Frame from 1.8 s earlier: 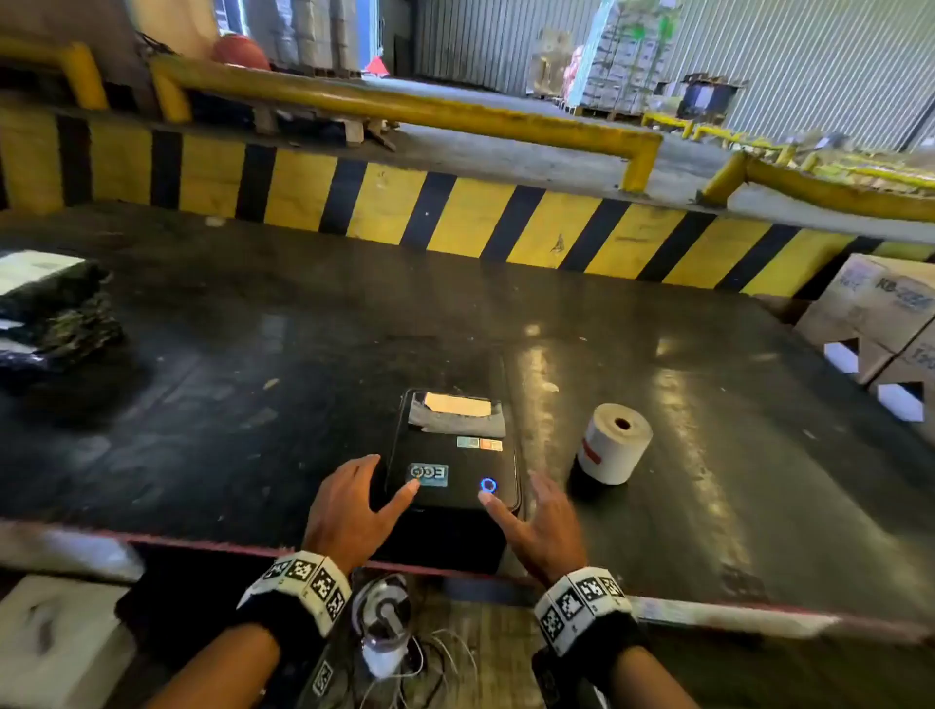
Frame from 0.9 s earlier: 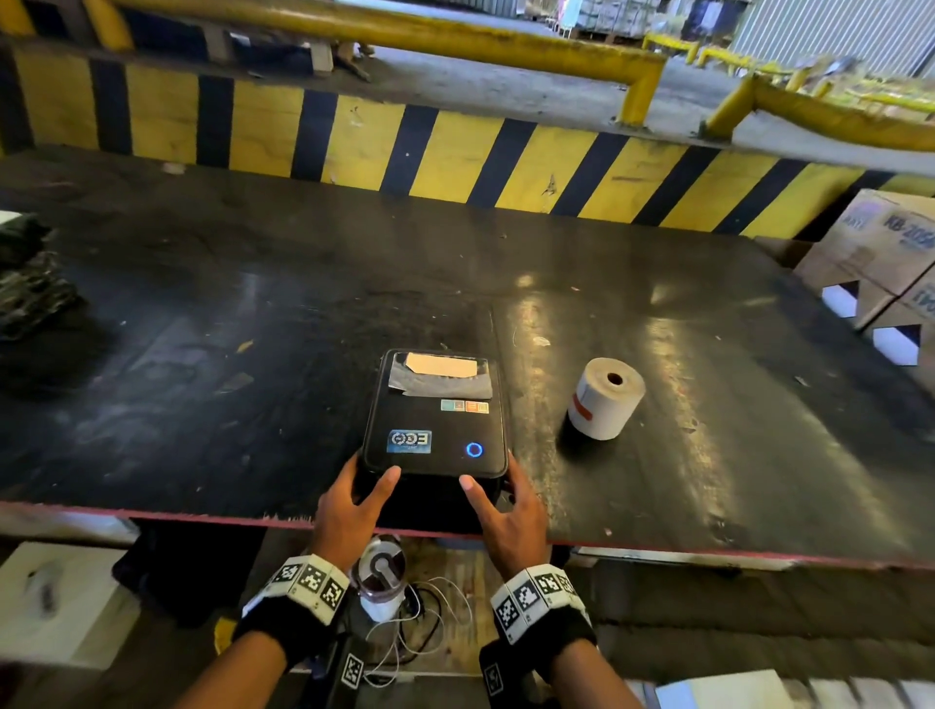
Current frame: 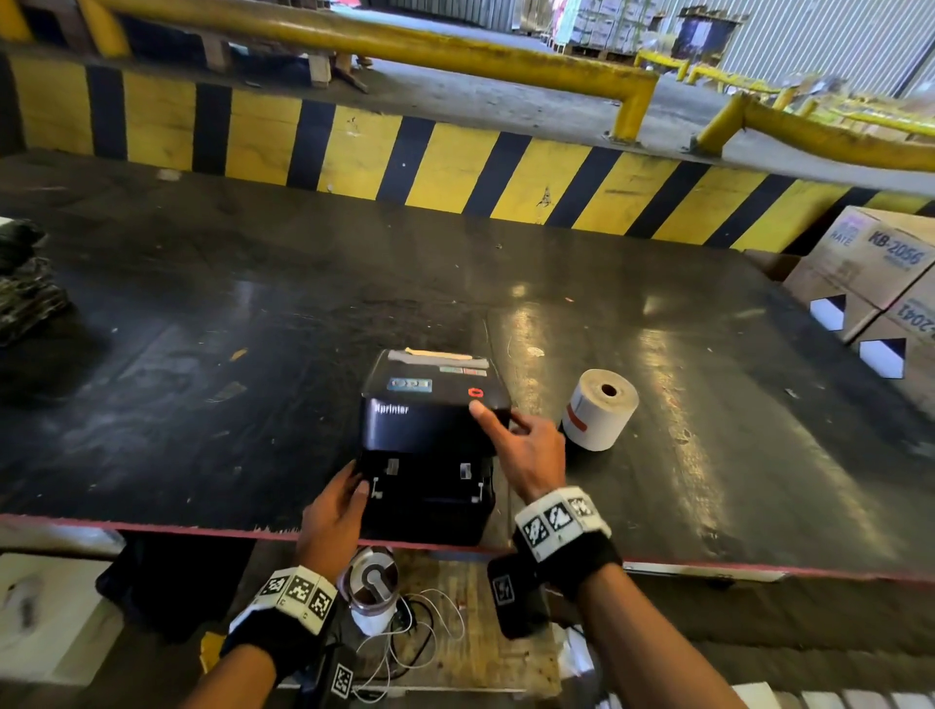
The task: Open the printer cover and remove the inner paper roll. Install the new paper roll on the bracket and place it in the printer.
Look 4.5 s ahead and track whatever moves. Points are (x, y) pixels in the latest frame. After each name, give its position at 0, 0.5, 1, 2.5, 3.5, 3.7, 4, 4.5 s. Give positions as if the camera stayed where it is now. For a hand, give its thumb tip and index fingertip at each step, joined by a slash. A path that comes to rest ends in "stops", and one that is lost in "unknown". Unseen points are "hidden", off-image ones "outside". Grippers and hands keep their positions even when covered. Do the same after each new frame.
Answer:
black label printer cover: (434, 402) (438, 325) (442, 316) stops
brown cardboard core tube: hidden (432, 414) (432, 414) (677, 471) (629, 456) stops
black roll spindle with flange: hidden hidden (476, 410) (702, 480) (628, 483) (637, 487) stops
black spindle end disc: hidden hidden (388, 404) (570, 444) hidden hidden hidden hidden
red tape strip: (576, 418) (576, 418) (576, 418) (576, 418) (576, 418) (576, 418) (582, 418) (604, 388)
left hand: (364, 482)/(358, 459) (370, 496)/(361, 458) (391, 408)/(387, 393) (571, 462)/(567, 449) (582, 485)/(567, 466) (581, 459)/(558, 429) (590, 436)/(588, 406) (593, 377)/(584, 406)
right hand: (475, 406)/(481, 420) (501, 316)/(505, 321) (509, 348)/(513, 337) (691, 483)/(697, 474) (639, 476)/(638, 471) (650, 435)/(651, 425) (601, 420)/(598, 397) (648, 393)/(646, 391)

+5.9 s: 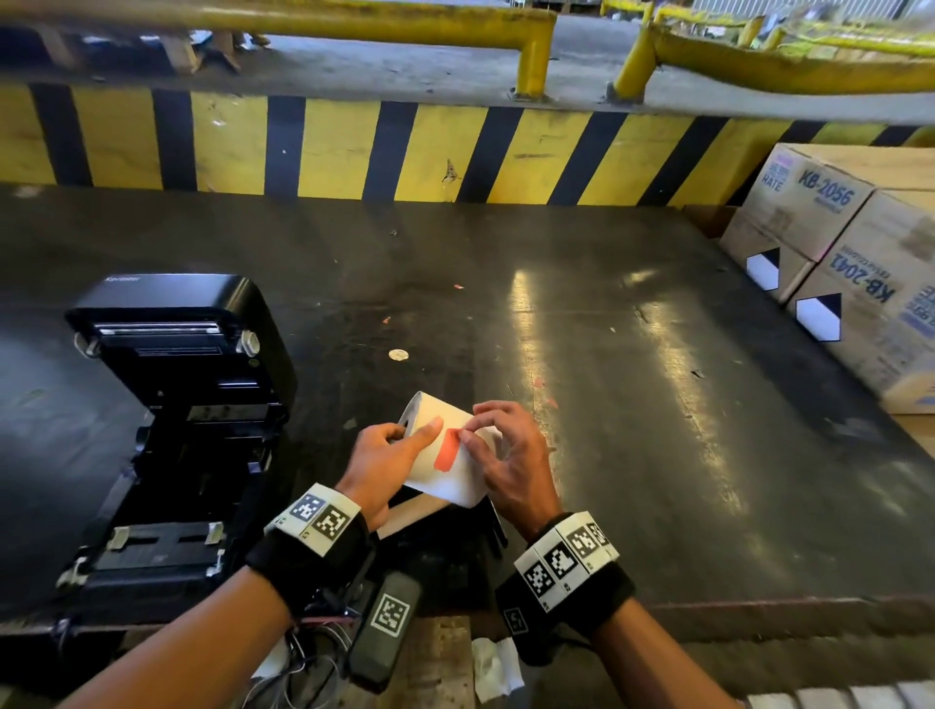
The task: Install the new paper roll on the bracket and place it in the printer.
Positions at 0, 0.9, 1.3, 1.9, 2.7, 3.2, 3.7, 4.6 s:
white label paper roll: (443, 449) (413, 480) (375, 481) (353, 451) (383, 442) (405, 437) (466, 419) (482, 422)
black roll spindle with flange: (475, 529) (475, 529) (449, 525) (488, 422) (440, 436) (459, 431) (407, 419) (432, 412)
red tape strip: (447, 450) (528, 542) stops
left hand: (442, 421)/(435, 438) (395, 450)/(392, 477) (351, 455)/(348, 474) (309, 440)/(304, 445) (339, 420)/(330, 423) (366, 415)/(359, 421) (375, 397)/(398, 421) (364, 491)/(369, 471)
right hand: (461, 434)/(462, 435) (529, 544)/(539, 521) (473, 510)/(499, 519) (516, 423)/(526, 425) (447, 444)/(453, 428) (460, 429)/(469, 378) (493, 382)/(479, 383) (510, 386)/(496, 387)

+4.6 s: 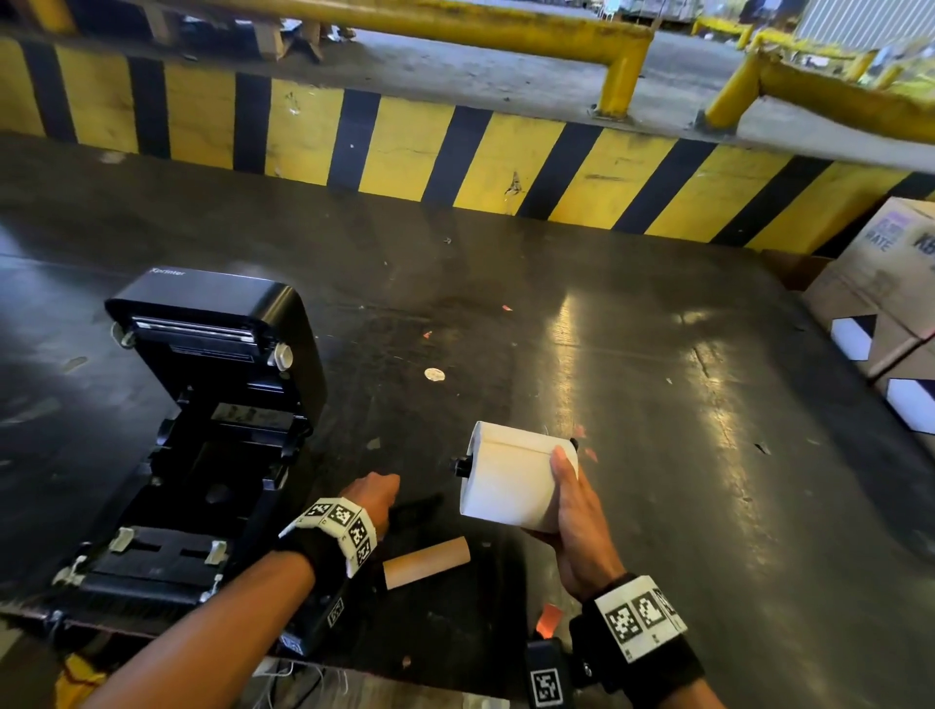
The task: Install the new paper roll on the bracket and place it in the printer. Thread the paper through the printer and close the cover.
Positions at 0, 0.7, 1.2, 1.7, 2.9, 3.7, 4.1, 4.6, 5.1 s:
white label paper roll: (516, 477) (472, 470) (459, 432) (435, 420) (145, 428) (197, 463) (197, 468) stops
black roll spindle with flange: (465, 466) (408, 463) (495, 397) (463, 376) hidden hidden hidden hidden hidden
black spindle end disc: (412, 512) (409, 437) (408, 421) (386, 416) hidden hidden hidden hidden hidden
left hand: (377, 525)/(386, 502) (408, 476)/(417, 429) (409, 461)/(407, 397) (379, 403)/(387, 399) (122, 411)/(146, 435) (163, 447)/(182, 451) (161, 453)/(176, 456) (162, 484)/(169, 456) (154, 495)/(126, 495)
right hand: (556, 450)/(538, 444) (511, 439)/(491, 442) (494, 399)/(474, 406) (466, 384)/(449, 390) (134, 417)/(210, 373) (203, 466)/(265, 426) (204, 454)/(258, 439) (215, 469)/(233, 509) (206, 494)/(221, 524)

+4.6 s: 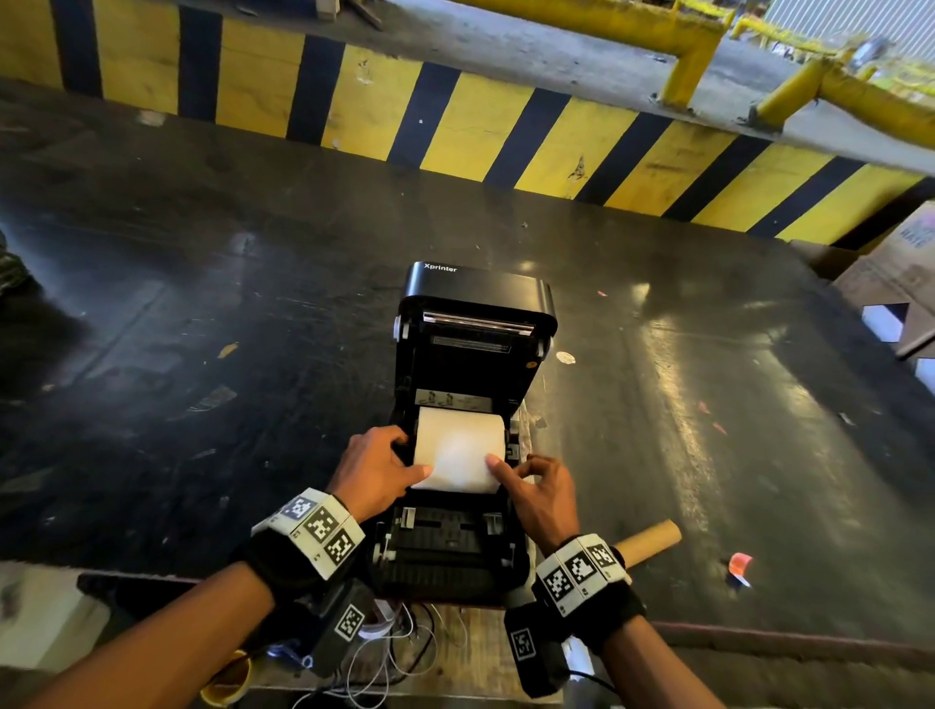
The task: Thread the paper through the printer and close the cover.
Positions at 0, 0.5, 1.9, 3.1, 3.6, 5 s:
left hand: (432, 466)/(412, 441) (422, 477)/(410, 477) (418, 491)/(411, 474) (423, 490)/(407, 479) (418, 491)/(407, 481) (414, 490)/(407, 476)
right hand: (489, 452)/(508, 486) (483, 474)/(490, 500) (486, 495)/(486, 500) (480, 500)/(488, 515) (482, 501)/(491, 520) (488, 501)/(489, 510)

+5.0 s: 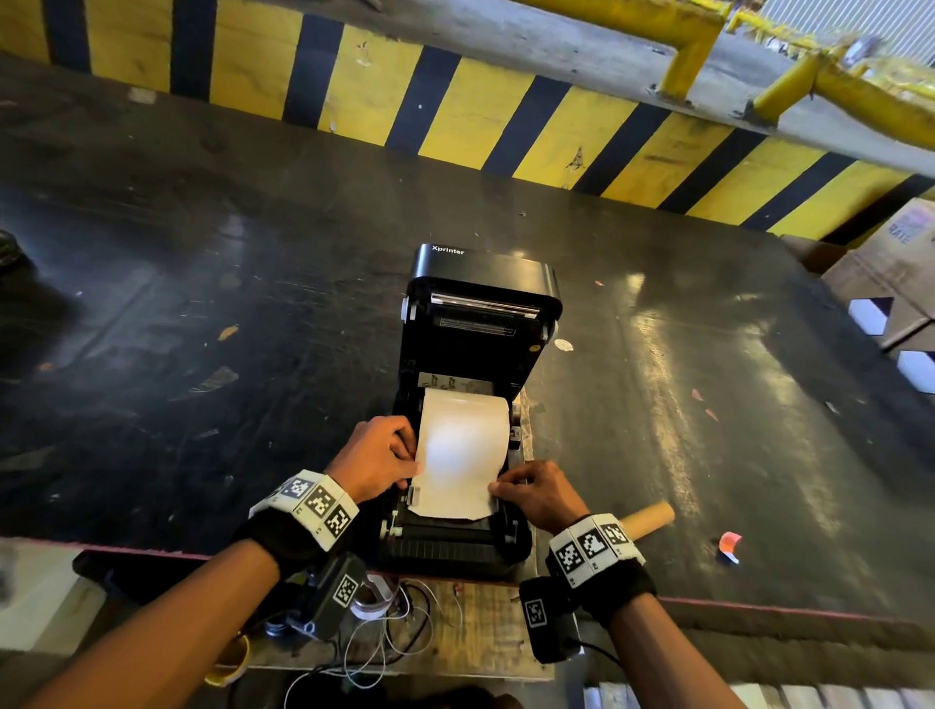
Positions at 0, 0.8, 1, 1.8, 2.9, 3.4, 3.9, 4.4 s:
black label printer cover: (479, 313) (479, 313) (479, 313) (479, 313) (479, 313) (475, 320) (474, 333) (475, 417)
white label paper roll: (463, 443) (461, 459) (466, 474) (534, 544) outside outside stops
left hand: (419, 470)/(413, 456) (419, 466)/(417, 458) (451, 527)/(447, 507) (423, 542)/(439, 540) (414, 617)/(412, 567) (383, 564)/(389, 559) (408, 551)/(387, 557) (408, 463)/(358, 405)
right hand: (491, 481)/(491, 490) (497, 483)/(504, 486) (477, 515)/(493, 508) (498, 568)/(476, 557) (482, 649)/(467, 619) (524, 333)/(540, 284) (535, 320)/(543, 328) (524, 475)/(558, 426)

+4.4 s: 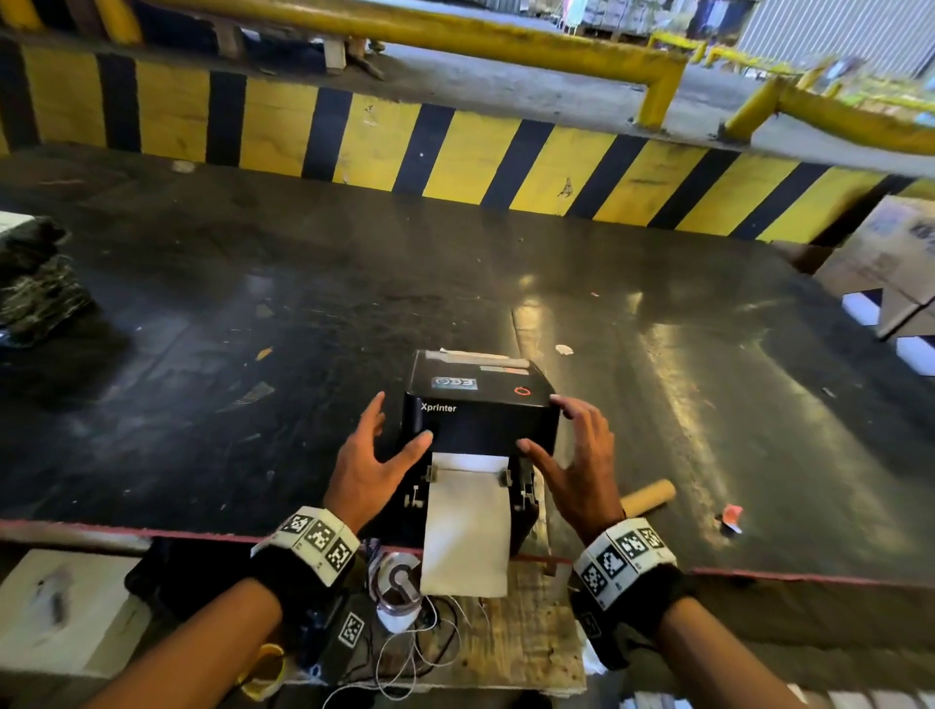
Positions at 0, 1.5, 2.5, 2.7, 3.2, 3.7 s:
black label printer cover: (481, 401) (473, 437) stops
left hand: (424, 433)/(380, 392) (407, 546)/(418, 463) stops
right hand: (523, 437)/(550, 397) (522, 555)/(534, 470) (510, 551)/(533, 472) stops

